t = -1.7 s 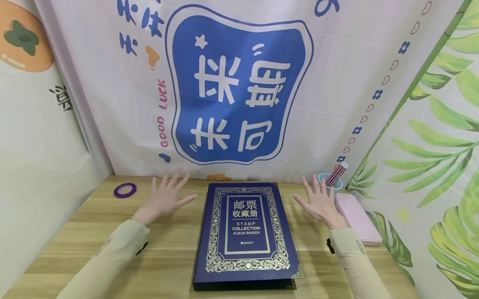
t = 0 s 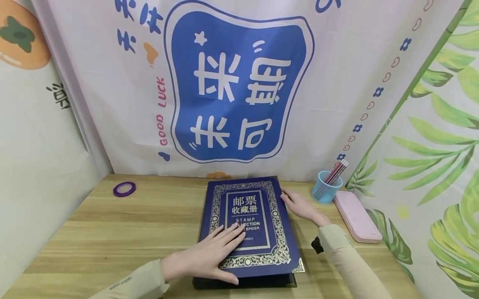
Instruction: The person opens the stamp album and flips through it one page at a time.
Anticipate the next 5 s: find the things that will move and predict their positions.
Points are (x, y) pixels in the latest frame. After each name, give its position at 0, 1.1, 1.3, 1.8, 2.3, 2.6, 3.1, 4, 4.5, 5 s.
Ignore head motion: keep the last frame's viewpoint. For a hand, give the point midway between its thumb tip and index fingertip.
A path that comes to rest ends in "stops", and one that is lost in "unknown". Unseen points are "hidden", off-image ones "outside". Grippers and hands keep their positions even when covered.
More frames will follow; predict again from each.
navy stamp album binder: (246, 229) (236, 224) (233, 224) (230, 227) (224, 231) (219, 233) (202, 234) (209, 240) (212, 243) (212, 242)
left hand: (236, 256) (228, 204) (234, 185) (238, 169) (215, 163) (195, 159) (148, 160) unknown
right hand: (274, 190) (253, 159) (246, 155) (238, 151) (251, 175) (263, 200) (267, 223) (279, 225) (282, 225) (281, 218)

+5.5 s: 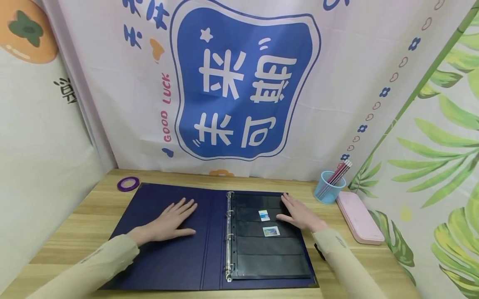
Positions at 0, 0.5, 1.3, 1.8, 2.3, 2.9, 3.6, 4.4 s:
black album page with two blue stamps: (266, 233) (266, 233) (266, 234) (266, 232) (266, 232) (267, 228) (259, 212) (246, 210)
left hand: (189, 218) (209, 226) unknown
right hand: (273, 206) (272, 204) (271, 204) (271, 202) (280, 200) (284, 200) (263, 169) (241, 164)

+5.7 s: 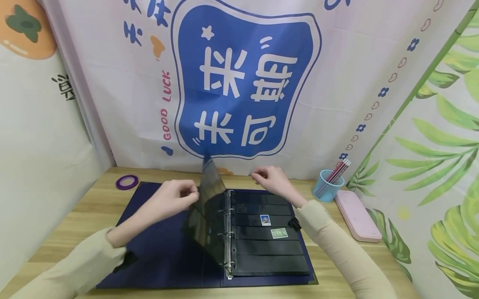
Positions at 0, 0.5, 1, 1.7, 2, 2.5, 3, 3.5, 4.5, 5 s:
black album page with two blue stamps: (210, 211) (188, 224) (188, 232) stops
black album page with blue and green stamps: (268, 233) (268, 233) (268, 233) (268, 233) (268, 233) (268, 233) (268, 233) (263, 230) (254, 229) (248, 217)
left hand: (189, 198) (152, 225) (143, 242) (152, 240) (165, 228) (178, 231) unknown
right hand: (245, 176) (267, 199) (274, 202) (272, 206) (271, 206) unknown

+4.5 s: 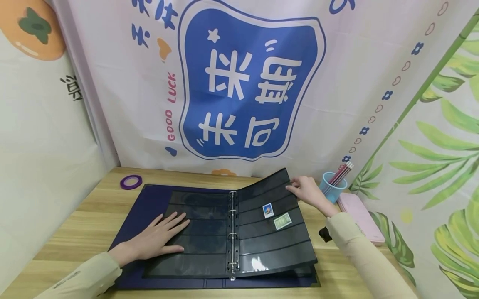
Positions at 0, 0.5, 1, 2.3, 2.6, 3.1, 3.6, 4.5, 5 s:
black album page with blue and green stamps: (271, 224) (261, 212) (252, 208) (238, 211) (230, 209) (196, 222) (193, 229) (195, 233) (194, 233)
left hand: (181, 234) (181, 234) (182, 234) (240, 199) (223, 199) (170, 211) (148, 238) (152, 246) (175, 230)
right hand: (281, 186) (264, 168) (246, 157) (234, 159) (240, 160) (261, 185) (269, 200) (271, 208) (270, 208)

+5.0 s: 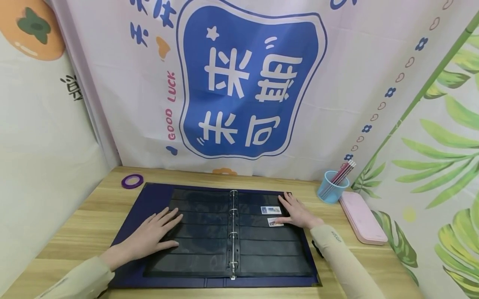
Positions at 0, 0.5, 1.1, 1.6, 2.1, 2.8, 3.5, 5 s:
black album page with two wide white stamps: (272, 233) (272, 233) (270, 232) (270, 231) (270, 225) (262, 212) (248, 208) (205, 211)

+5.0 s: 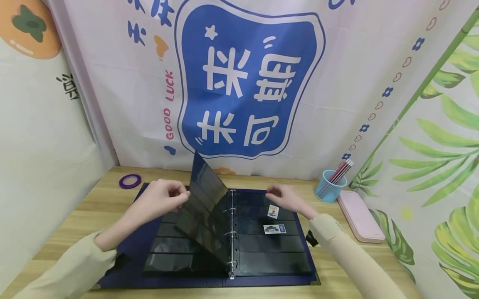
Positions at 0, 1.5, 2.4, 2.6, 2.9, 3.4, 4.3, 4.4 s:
black album page with two wide white stamps: (204, 211) (194, 232) stops
black album page with cream and blue stamps: (270, 233) (270, 233) (270, 233) (269, 233) (269, 235) (268, 236) (258, 225) (260, 221)
left hand: (180, 199) (154, 241) unknown
right hand: (260, 193) (270, 207) (271, 207) (270, 208) (270, 207) (275, 200) (276, 178) (273, 174)

